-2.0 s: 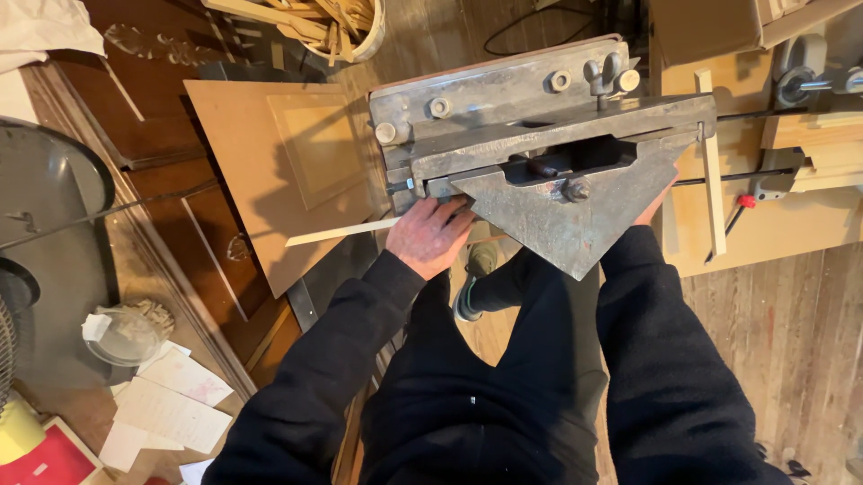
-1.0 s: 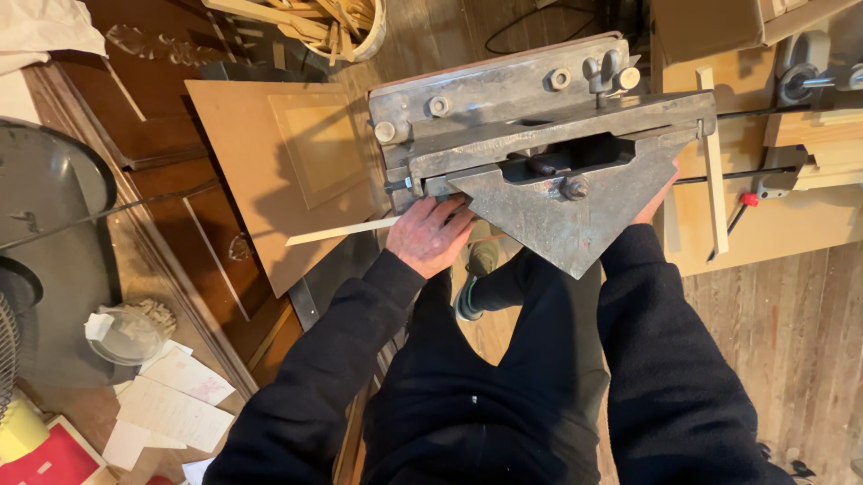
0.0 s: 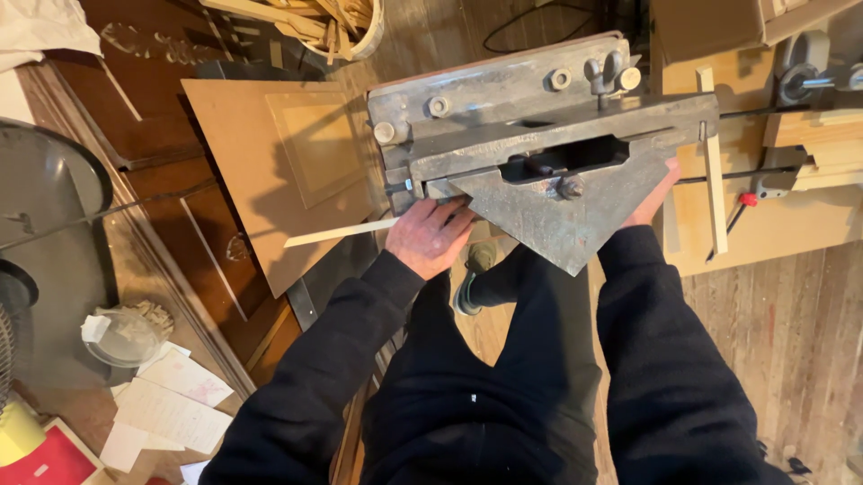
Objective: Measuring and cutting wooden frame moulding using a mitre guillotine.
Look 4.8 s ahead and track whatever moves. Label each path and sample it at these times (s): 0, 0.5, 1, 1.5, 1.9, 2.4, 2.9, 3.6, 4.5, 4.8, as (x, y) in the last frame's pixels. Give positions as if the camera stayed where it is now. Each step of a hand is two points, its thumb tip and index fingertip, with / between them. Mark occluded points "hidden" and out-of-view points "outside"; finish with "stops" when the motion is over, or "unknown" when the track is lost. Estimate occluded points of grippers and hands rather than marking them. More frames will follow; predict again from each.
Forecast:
pale wooden moulding strip: (371, 228) (369, 227) (367, 235) (372, 227) (386, 248) (396, 406) outside outside outside hidden
mitred wooden moulding strip: (713, 162) (713, 162) (713, 162) (713, 162) (713, 162) (713, 162) (713, 162) (713, 162) (846, 196) hidden
left hand: (467, 229)/(471, 211) (464, 227)/(469, 210) (463, 225)/(470, 204) (465, 229)/(458, 215) (437, 261)/(457, 239) (490, 414)/(525, 399) outside outside outside unknown
right hand: (677, 155)/(645, 157) (652, 152)/(645, 158) (641, 140)/(633, 154) (629, 142)/(627, 144) (641, 137)/(632, 110) (602, 361)/(626, 328) (694, 455)/(725, 459) (717, 388)/(692, 377) (791, 254)/(786, 224) outside

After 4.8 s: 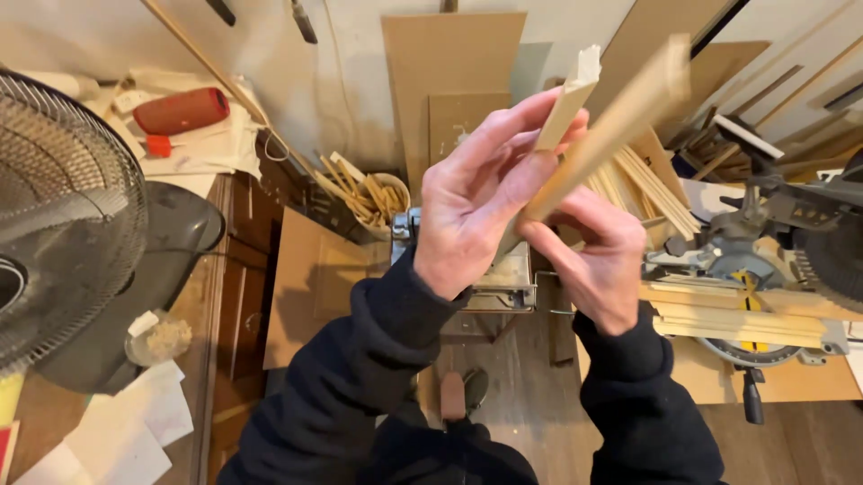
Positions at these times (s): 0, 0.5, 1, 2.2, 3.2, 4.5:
pale wooden moulding strip: (546, 145) (534, 143) (512, 145) (501, 160) (623, 241) (627, 176)
mitred wooden moulding strip: (593, 145) (551, 146) (531, 148) (512, 166) (698, 317) (672, 351)
left hand: (545, 167)/(548, 106) (521, 159)/(530, 115) (506, 161)/(511, 121) (491, 133)/(513, 94) (622, 270)/(622, 258) (709, 361)/(712, 365)
right hand: (527, 223)/(535, 194) (503, 199)/(507, 174) (485, 204)/(490, 174) (492, 261)/(498, 235) (650, 374)/(658, 357) (672, 401)/(670, 384)

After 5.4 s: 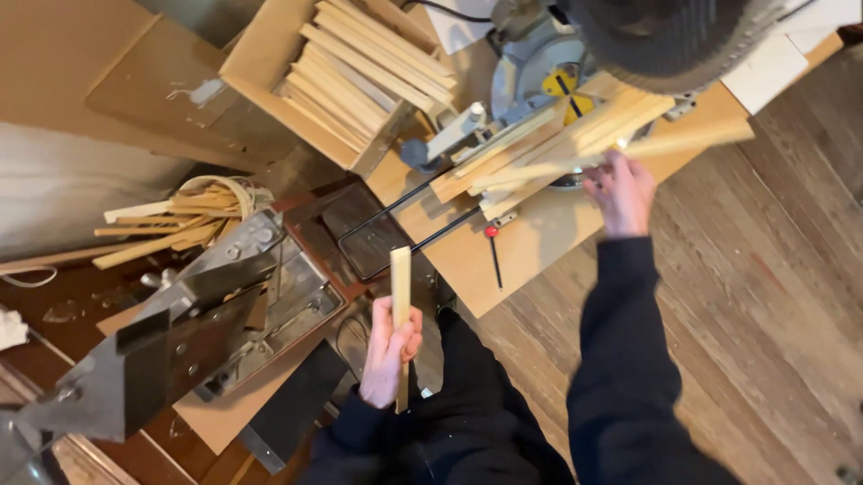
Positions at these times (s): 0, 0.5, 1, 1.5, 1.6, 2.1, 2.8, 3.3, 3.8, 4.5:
mitred wooden moulding strip: (401, 323) (369, 342) (268, 460) (265, 480) outside outside outside outside (253, 478) outside
longer wooden moulding strip: (614, 154) (497, 304) (435, 365) outside outside outside outside outside outside (345, 473)
left hand: (410, 323)/(406, 308) (418, 357)/(400, 305) (270, 453)/(309, 414) (316, 476)/(309, 437) outside/(290, 472) outside outside outside (292, 475)/(303, 438) (205, 459)/(227, 407)
right hand: (613, 153)/(606, 157) (528, 265)/(514, 262) (481, 341)/(481, 318) (460, 434)/(486, 421) (464, 445)/(495, 433) outside outside outside (345, 477)/(354, 448) (404, 471)/(394, 458)

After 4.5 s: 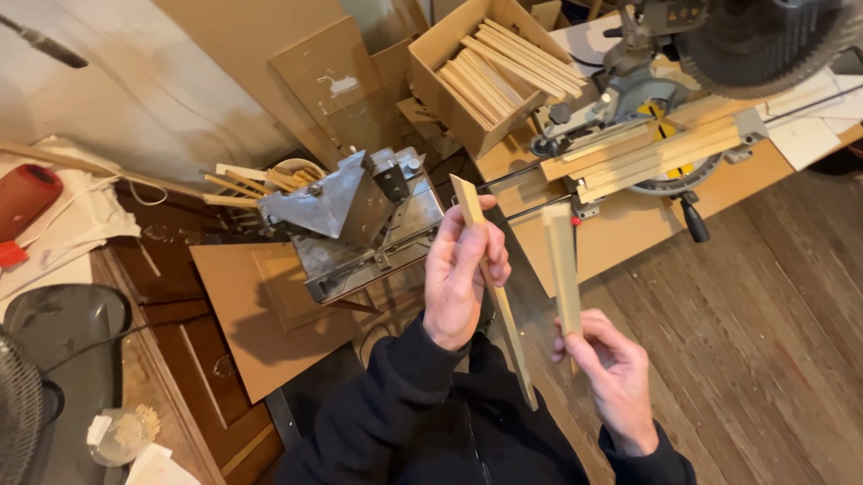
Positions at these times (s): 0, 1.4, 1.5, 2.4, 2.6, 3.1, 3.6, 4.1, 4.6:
mitred wooden moulding strip: (495, 290) (483, 260) (486, 265) (495, 300) (498, 304) (479, 314) (477, 324) stops
longer wooden moulding strip: (565, 283) (503, 265) (505, 269) (499, 293) (502, 297) (490, 300) (488, 307) stops
left hand: (473, 229)/(486, 202) (467, 231)/(483, 217) (470, 240)/(481, 224) (462, 313)/(495, 270) (516, 322)/(501, 274) (472, 341)/(439, 213) (464, 341)/(426, 268) (460, 344)/(417, 276) (462, 341)/(418, 278)
right hand: (570, 340)/(559, 330) (512, 312)/(522, 289) (511, 314)/(524, 294) (526, 320)/(541, 317) (523, 327)/(541, 316) (509, 362)/(529, 325) (510, 362)/(527, 335) stops

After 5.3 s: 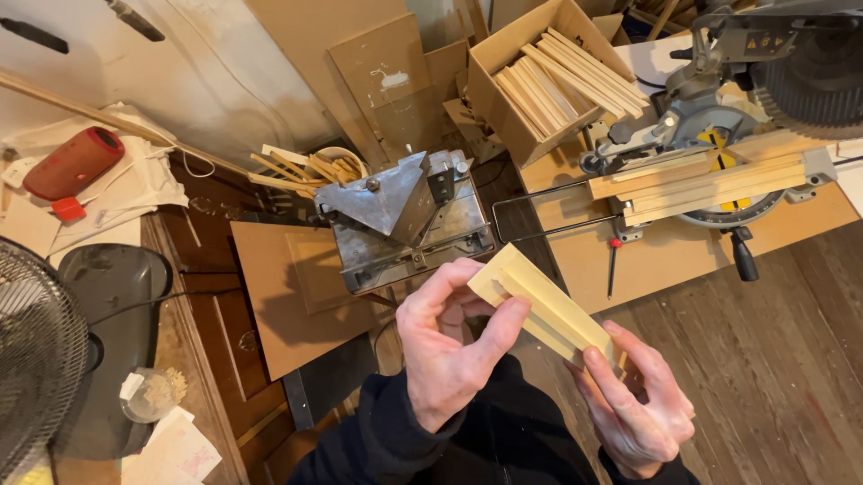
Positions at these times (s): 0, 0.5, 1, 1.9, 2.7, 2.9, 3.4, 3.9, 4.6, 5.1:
mitred wooden moulding strip: (539, 323) (543, 323) (543, 322) (545, 306) (455, 274) (440, 274) (431, 286) (424, 288) (397, 307) (387, 279)
longer wooden moulding strip: (557, 304) (560, 306) (561, 304) (559, 290) (478, 269) (465, 271) (461, 283) (457, 286) (427, 294) (424, 276)
left hand: (521, 306)/(509, 283) (526, 302)/(511, 289) (527, 300)/(512, 286) (490, 292)/(497, 252) (474, 282)/(469, 243) (433, 271)/(431, 241) (420, 287)/(415, 250) (421, 294)/(414, 253) (410, 338)/(415, 258) (532, 366)/(530, 313)
right hand: (573, 355)/(589, 345) (579, 351)/(594, 342) (578, 349)/(593, 343) (572, 348)/(588, 328) (576, 360)/(599, 326) (582, 359)/(600, 331) (587, 367)/(606, 341) (572, 384)/(594, 344) (565, 397)/(580, 360) (559, 378)/(583, 342)

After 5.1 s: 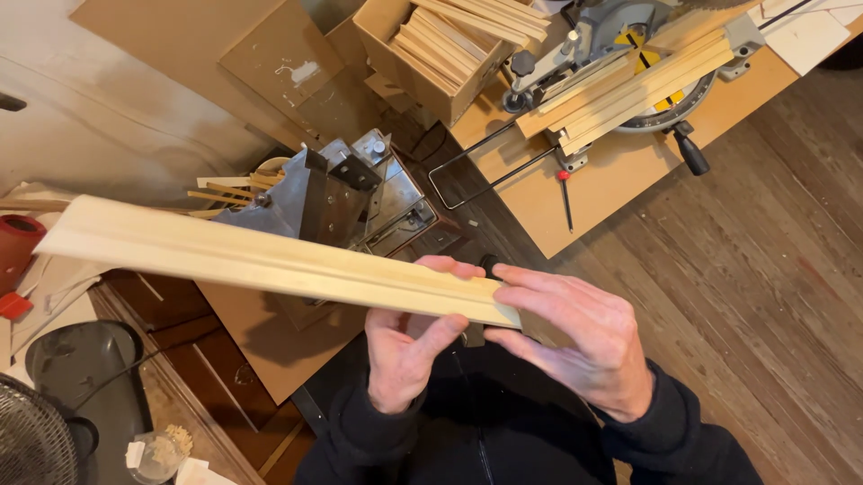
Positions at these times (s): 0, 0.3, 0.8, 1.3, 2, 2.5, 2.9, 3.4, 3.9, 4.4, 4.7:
mitred wooden moulding strip: (290, 278) (307, 255) (326, 238) (293, 271) (288, 245) (209, 289) (200, 304) (204, 300) (209, 286) (447, 202) (460, 188)
longer wooden moulding strip: (330, 263) (345, 249) (358, 235) (326, 255) (328, 234) (257, 264) (246, 277) (249, 272) (253, 263) (452, 197) (475, 188)
black pencil with red topper: (566, 201) (566, 201) (566, 201) (566, 201) (640, 225) (578, 336) (553, 359) (546, 353) (622, 365) (566, 288) (564, 264)
left hand: (469, 322)/(456, 269) (454, 302)/(438, 256) (464, 286)/(449, 244) (446, 297)/(424, 255) (438, 266)/(416, 230) (400, 298)/(376, 251) (392, 318)/(370, 266) (394, 316)/(369, 261) (394, 305)/(371, 252) (526, 301)/(524, 264) (526, 286)/(514, 252)
right hand: (495, 328)/(505, 287) (501, 298)/(508, 277) (510, 291)/(520, 268) (568, 224)/(577, 217) (606, 226)/(618, 223) (528, 313)/(530, 291) (502, 322)/(507, 302) (500, 320)/(505, 303) (567, 329)/(558, 312) (507, 287)/(516, 252) (519, 249)/(524, 234)

